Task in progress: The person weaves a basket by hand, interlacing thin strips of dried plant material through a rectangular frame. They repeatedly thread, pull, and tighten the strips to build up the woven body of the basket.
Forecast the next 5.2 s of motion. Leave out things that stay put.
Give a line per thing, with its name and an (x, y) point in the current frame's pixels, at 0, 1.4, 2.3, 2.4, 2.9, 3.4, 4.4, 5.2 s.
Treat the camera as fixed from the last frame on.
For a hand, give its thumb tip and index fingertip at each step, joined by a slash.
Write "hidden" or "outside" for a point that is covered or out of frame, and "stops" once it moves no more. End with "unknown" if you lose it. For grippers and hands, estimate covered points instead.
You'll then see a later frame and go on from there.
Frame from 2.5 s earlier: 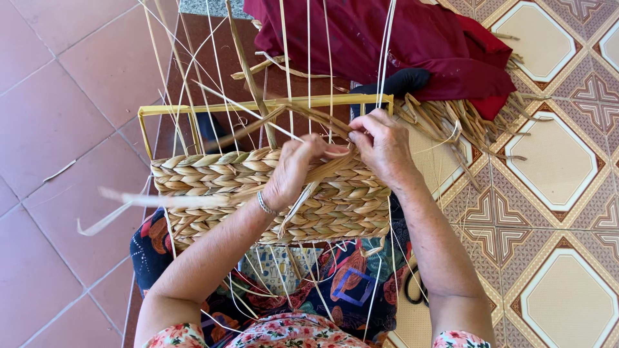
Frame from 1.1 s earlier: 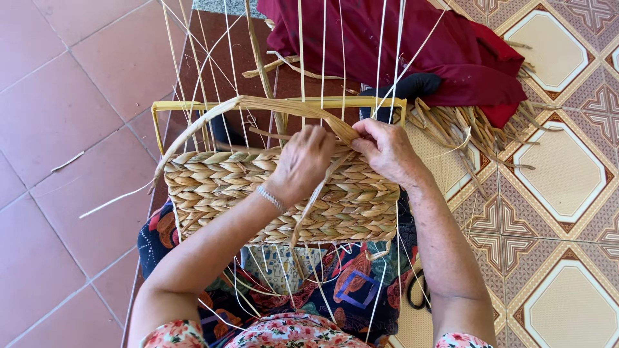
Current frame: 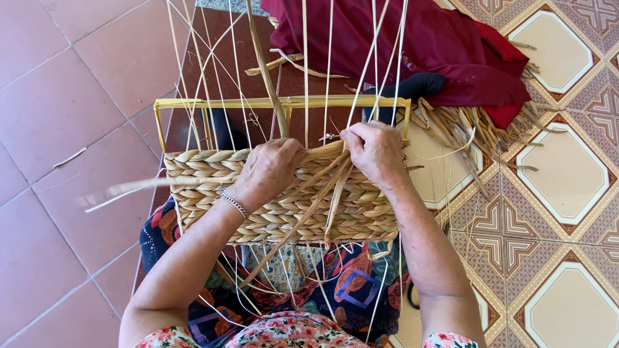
left hand: (304, 153)/(296, 153) (325, 128)/(321, 134) (290, 163)/(285, 163) (290, 161)/(279, 164) (278, 193)/(296, 176) (303, 157)/(305, 143) (254, 157)/(254, 153) (270, 172)/(280, 150)
right hand: (341, 133)/(346, 137) (340, 142)/(343, 135) (319, 140)/(324, 142) (319, 138)/(325, 141) (319, 134)/(314, 132) (324, 147)/(322, 142) (309, 142)/(315, 145) (297, 165)/(292, 150)

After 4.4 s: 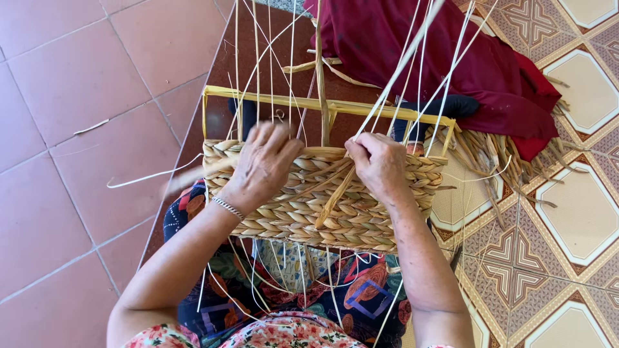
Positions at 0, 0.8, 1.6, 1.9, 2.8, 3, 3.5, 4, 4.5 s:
woven basket on yellow rectangular frame: (321, 182) (322, 180) (325, 184) (328, 183) (326, 183) (327, 183) (326, 182) (330, 181) (335, 181)
left hand: (293, 148)/(295, 144) (302, 165)/(317, 145) (315, 143)/(321, 143) (331, 142)/(337, 139) (319, 137)/(317, 138) (320, 140)/(321, 133) (308, 137)/(301, 130) (320, 153)/(322, 141) (292, 154)/(301, 129)
right hand: (346, 142)/(351, 147) (335, 163)/(333, 147) (344, 133)/(346, 130) (342, 150)/(340, 147) (341, 140)/(343, 125) (337, 146)/(338, 141) (339, 145)/(343, 132) (334, 138)/(347, 128) (336, 144)/(352, 133)

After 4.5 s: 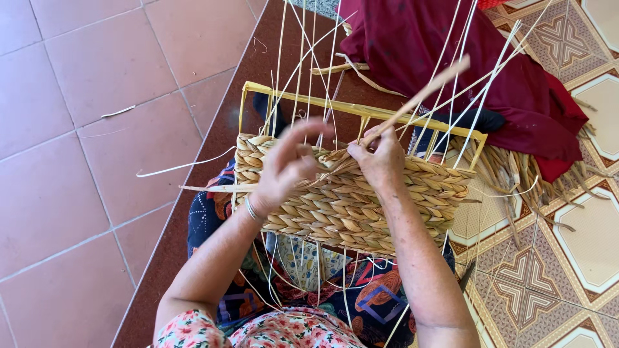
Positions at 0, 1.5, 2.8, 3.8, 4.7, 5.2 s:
left hand: (311, 154)/(322, 129) (305, 158)/(311, 150) (335, 136)/(322, 137) (295, 154)/(288, 155) (317, 161)/(320, 149) (317, 165)/(324, 166)
right hand: (352, 146)/(369, 136) (341, 150)/(344, 136) (345, 151)/(344, 144) (343, 135)/(347, 137) (337, 152)/(337, 146) (330, 151)/(333, 138)

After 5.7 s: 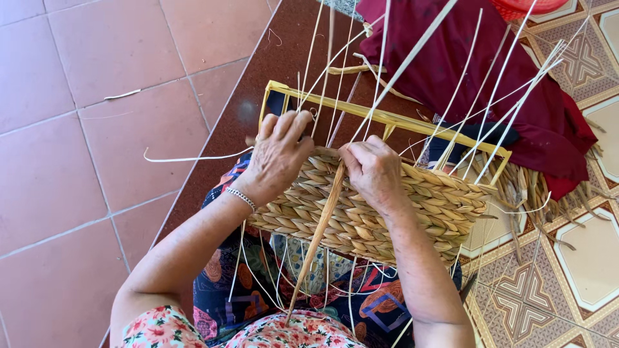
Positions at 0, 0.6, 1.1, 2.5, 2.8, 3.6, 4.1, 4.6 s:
woven basket on yellow rectangular frame: (369, 189) (372, 188) (370, 188) (372, 189) (364, 190) (368, 193) (363, 179) (339, 172)
left hand: (307, 151)/(306, 137) (319, 189)/(313, 167) (307, 141)/(312, 135) (291, 155)/(297, 140) (288, 127)/(272, 102) (300, 151)/(302, 128) (290, 130)/(274, 122) (250, 128)/(246, 136)
right hand: (338, 151)/(342, 152) (337, 133)/(345, 125) (336, 148)/(335, 142) (325, 146)/(322, 139) (321, 143)/(324, 140) (317, 147)/(317, 142) (375, 161)/(379, 152) (454, 190)/(461, 182)

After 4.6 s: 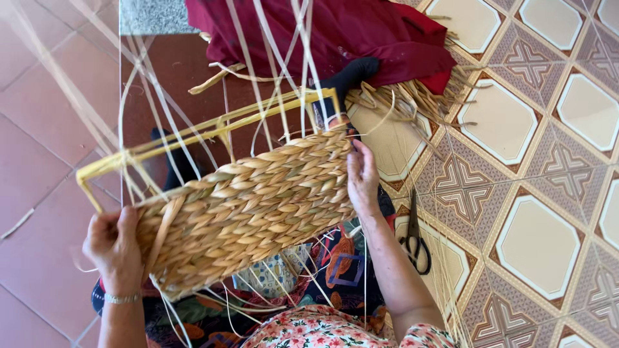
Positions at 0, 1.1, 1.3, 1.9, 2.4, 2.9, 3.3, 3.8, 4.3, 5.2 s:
woven basket on yellow rectangular frame: (240, 198) (238, 196) (241, 190) (234, 228) (231, 223) (199, 246) (191, 239) (214, 227) stops
long dried plant strip: hidden (377, 109) (414, 114) (309, 230) outside outside (100, 272) (112, 258) (108, 273) (93, 258)
left hand: (129, 210)/(130, 219) (122, 208)/(124, 219) (128, 203)/(129, 210) (273, 247)/(276, 224) outside (104, 249)/(94, 246) (171, 230)/(153, 223) (138, 275)/(135, 259) (157, 223)/(149, 221) (121, 247)/(109, 246)
right hand: (350, 155)/(354, 143) (381, 133)/(384, 139) (412, 150)/(411, 151) (338, 253)/(334, 250) (285, 247)/(285, 224) (167, 221)/(164, 214) (170, 227)/(167, 224) (165, 203)/(153, 199) (166, 218)/(161, 214) (159, 216)/(162, 213)

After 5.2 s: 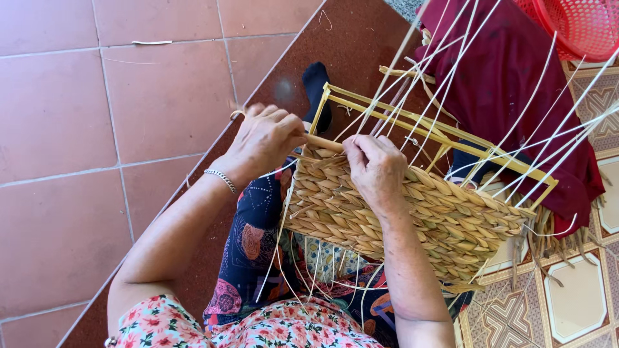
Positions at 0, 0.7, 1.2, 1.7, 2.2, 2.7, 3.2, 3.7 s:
long dried plant strip: (276, 129) (260, 130) (327, 53) (277, 112) (293, 72) (286, 155) (273, 127) (294, 137)
left hand: (306, 141)/(299, 132) (295, 146)/(290, 140) (337, 138)/(338, 133) (276, 127)/(296, 146) (306, 134)/(312, 91) (297, 158)/(294, 155) (291, 163)/(287, 155) (295, 108)/(274, 79)
right hand: (346, 143)/(349, 143) (338, 160)/(340, 142) (340, 150)/(347, 149) (338, 140)/(343, 131) (326, 146)/(336, 140) (337, 133)/(338, 135) (337, 130)/(351, 112) (323, 139)/(326, 125)

